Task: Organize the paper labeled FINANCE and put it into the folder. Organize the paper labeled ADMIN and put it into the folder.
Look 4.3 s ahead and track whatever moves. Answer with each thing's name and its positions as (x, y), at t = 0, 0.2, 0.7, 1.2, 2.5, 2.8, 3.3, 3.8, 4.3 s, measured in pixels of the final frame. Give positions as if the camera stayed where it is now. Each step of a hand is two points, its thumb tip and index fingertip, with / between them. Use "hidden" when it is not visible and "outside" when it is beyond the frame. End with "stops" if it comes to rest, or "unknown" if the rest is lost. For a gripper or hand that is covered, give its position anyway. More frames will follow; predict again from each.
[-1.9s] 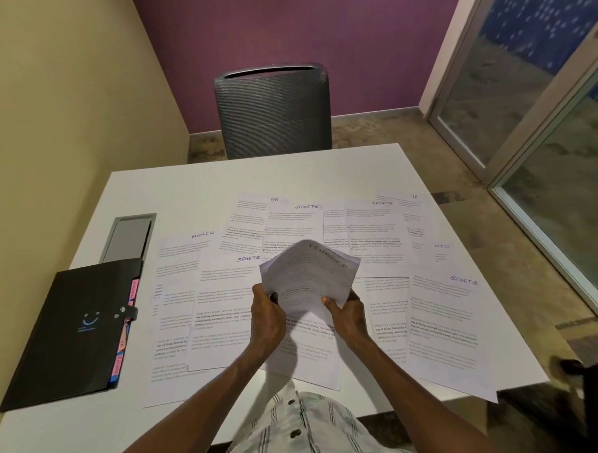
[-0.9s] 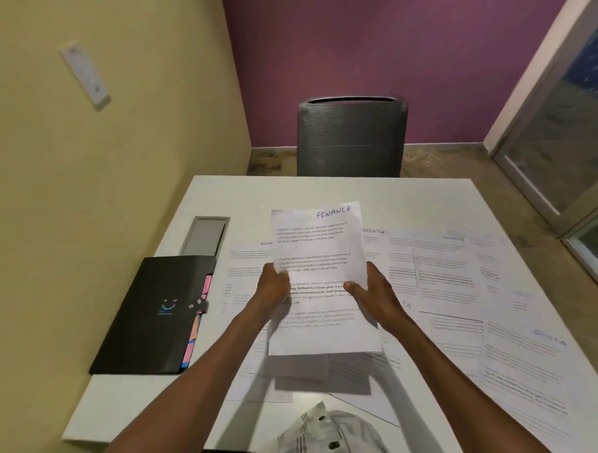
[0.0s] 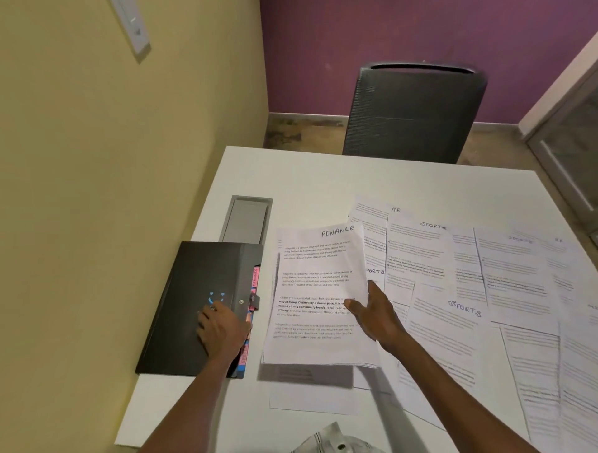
stack of papers labeled FINANCE: (320, 295) (316, 293) (300, 305) (251, 300) (216, 296) hidden hidden hidden hidden
black smiley-face folder: (201, 308) (201, 307) (199, 305) (190, 299) (190, 298) (197, 304) (205, 307) stops
left hand: (252, 323)/(218, 309) (252, 323)/(222, 305) (238, 312)/(213, 295) (213, 308)/(212, 306) (204, 307)/(205, 303) (229, 314)/(224, 317) (274, 294)/(272, 290) (273, 269)/(267, 267) (274, 262)/(270, 251)
right hand: (347, 299)/(354, 290) (342, 296)/(350, 285) (327, 300)/(331, 291) (278, 289)/(280, 276) (205, 313)/(221, 296) (254, 299)/(266, 289) (343, 309)/(346, 311) (331, 278)/(333, 283) (325, 246)/(334, 231)

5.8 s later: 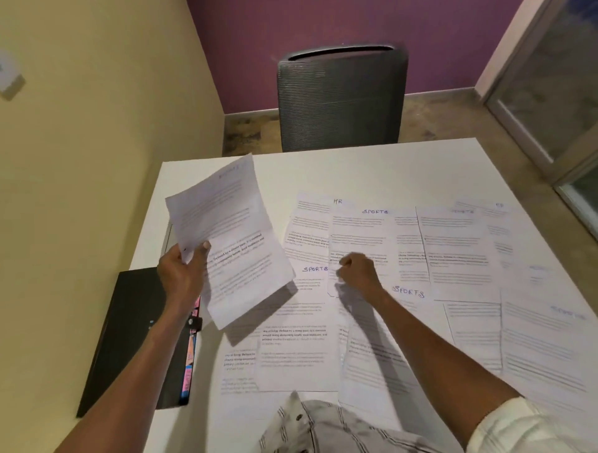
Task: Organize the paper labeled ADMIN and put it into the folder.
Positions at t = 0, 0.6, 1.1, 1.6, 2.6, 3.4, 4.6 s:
paper sheet labeled ADMIN: (231, 241) (236, 300) (252, 298) (262, 299) (273, 292) (287, 285) (282, 275)
paper sheet labeled ADMIN: (409, 245) (409, 245) (409, 245) (409, 245) (409, 245) (409, 245) (378, 228)
paper sheet labeled SPORTS: (363, 243) (363, 243) (363, 243) (362, 249) (336, 248) stops
left hand: (206, 242)/(199, 239) (214, 302)/(206, 300) (227, 297)/(219, 292) (238, 294)/(230, 290) (253, 285)/(245, 280) (270, 278)/(260, 275) (264, 273)/(258, 271)
right hand: (342, 274)/(341, 269) (336, 303)/(337, 295) (343, 311)/(341, 292) (343, 295)/(340, 288) (356, 266)/(362, 270) (352, 262)/(362, 256) (411, 230)/(411, 230)

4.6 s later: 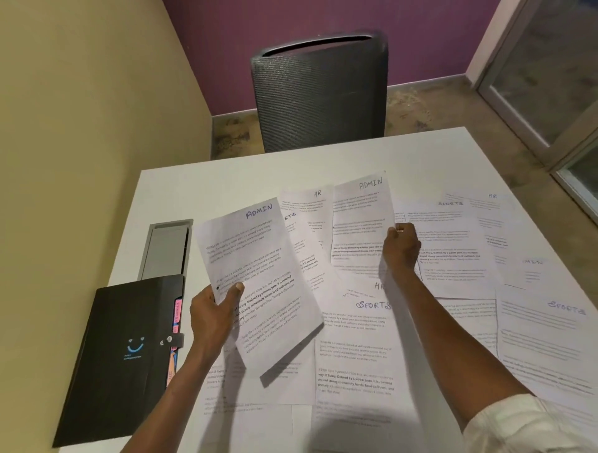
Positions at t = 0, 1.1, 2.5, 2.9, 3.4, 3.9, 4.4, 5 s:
paper sheet labeled ADMIN: (261, 285) (295, 285) hidden hidden hidden hidden hidden hidden
paper sheet labeled ADMIN: (363, 229) (388, 282) (346, 296) (336, 284) (297, 268) (294, 265) (306, 259) (301, 276)
paper sheet labeled ADMIN: hidden hidden (386, 244) (386, 244) (386, 244) (391, 240) (405, 225) (395, 228)
left hand: (238, 286)/(234, 283) (307, 271)/(311, 278) (319, 313)/(323, 323) (300, 279)/(303, 294) (265, 268)/(272, 276) (261, 266)/(269, 273) (270, 260)/(280, 270) (264, 275)/(272, 278)
right hand: (395, 229)/(396, 229) (442, 246)/(434, 245) (386, 312)/(383, 302) (383, 287)/(383, 285) (376, 265)/(379, 261) (384, 259)/(385, 259) (429, 224)/(426, 230) (394, 256)/(400, 261)

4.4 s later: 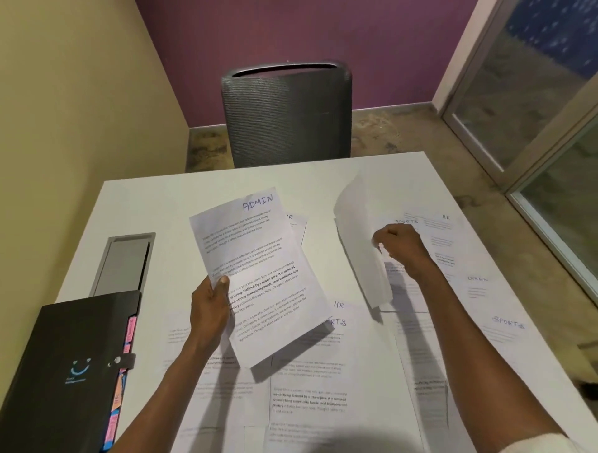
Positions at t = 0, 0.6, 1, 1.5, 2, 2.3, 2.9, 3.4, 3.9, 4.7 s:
paper sheet labeled ADMIN: (261, 276) (255, 292) (241, 305) (266, 311) (275, 320) (278, 323) (278, 320) (248, 288) hidden hidden
paper sheet labeled ADMIN: (363, 243) (350, 246) (334, 299) (335, 295) (338, 301) (340, 302) (382, 223) (317, 297) (324, 304) (324, 311)
left hand: (224, 277)/(233, 287) (216, 292)/(225, 295) (202, 305)/(209, 307) (227, 310)/(233, 319) (238, 315)/(247, 318) (241, 316)/(250, 322) (237, 314)/(247, 319) (257, 307)/(264, 311) (272, 295)/(290, 313) (292, 316)/(283, 299)
right hand: (379, 243)/(376, 249) (344, 273)/(350, 278) (349, 306)/(355, 309) (365, 337)/(375, 321) (357, 338)/(377, 322) (368, 327)/(373, 323) (427, 273)/(427, 272) (361, 328)/(367, 320) (358, 321)/(361, 296) (354, 319)/(365, 302)

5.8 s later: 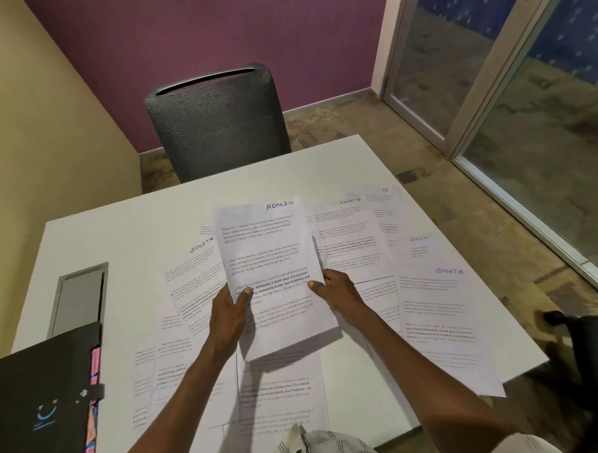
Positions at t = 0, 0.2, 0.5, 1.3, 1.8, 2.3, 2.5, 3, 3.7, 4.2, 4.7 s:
paper sheet labeled ADMIN: (274, 278) (282, 275) (296, 261) (314, 257) (312, 252) (310, 262) (305, 262) (274, 262) (241, 255) hidden hidden
paper sheet labeled ADMIN: (420, 251) (420, 251) (420, 251) (417, 251) (417, 232) (433, 231) (443, 229) (387, 201) (323, 270) (313, 285) (302, 252)
left hand: (249, 289)/(249, 280) (254, 284)/(254, 276) (271, 269)/(271, 265) (292, 263)/(294, 259) (289, 261)/(291, 255) (282, 271)/(285, 263) (276, 273)/(277, 263) (246, 272)/(249, 264) (265, 282)/(270, 276) (247, 263)/(276, 269) (265, 275)/(260, 264)
right hand: (311, 282)/(311, 281) (344, 271)/(341, 272) (406, 254)/(406, 258) (418, 251)/(442, 245) (430, 227)/(429, 224) (439, 206)/(435, 205) (454, 191)/(450, 187) (427, 137)/(407, 132) (344, 200)/(343, 207) (341, 210)/(337, 211) (328, 256)/(334, 248)

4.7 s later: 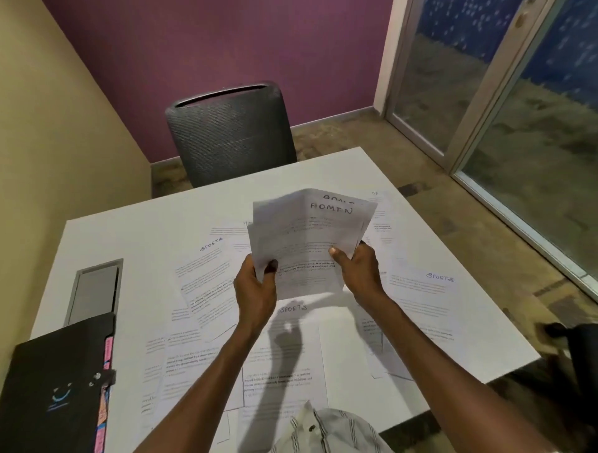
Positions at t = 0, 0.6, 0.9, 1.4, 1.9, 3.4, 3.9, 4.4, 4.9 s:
black smiley-face folder: (54, 392) (54, 392) (54, 392) (54, 392) (54, 392) (20, 421) (22, 418) (17, 417) outside
paper sheet labeled ADMIN: (306, 245) (301, 287) (303, 296) (301, 299) (303, 287) (193, 343) (179, 341) (164, 337) (134, 344)
left hand: (272, 263)/(269, 253) (285, 289)/(270, 281) (291, 301)/(270, 287) (291, 310)/(277, 300) (284, 285)/(281, 277) (85, 397)/(78, 413) (91, 392)/(64, 395) (89, 391)/(61, 384) (53, 397)/(44, 395)
right hand: (331, 248)/(335, 242) (330, 286)/(333, 273) (329, 298)/(334, 288) (327, 312)/(333, 301) (326, 288)/(329, 269) (215, 336)/(226, 321) (197, 336)/(212, 322) (183, 333)/(199, 320) (154, 339)/(167, 325)

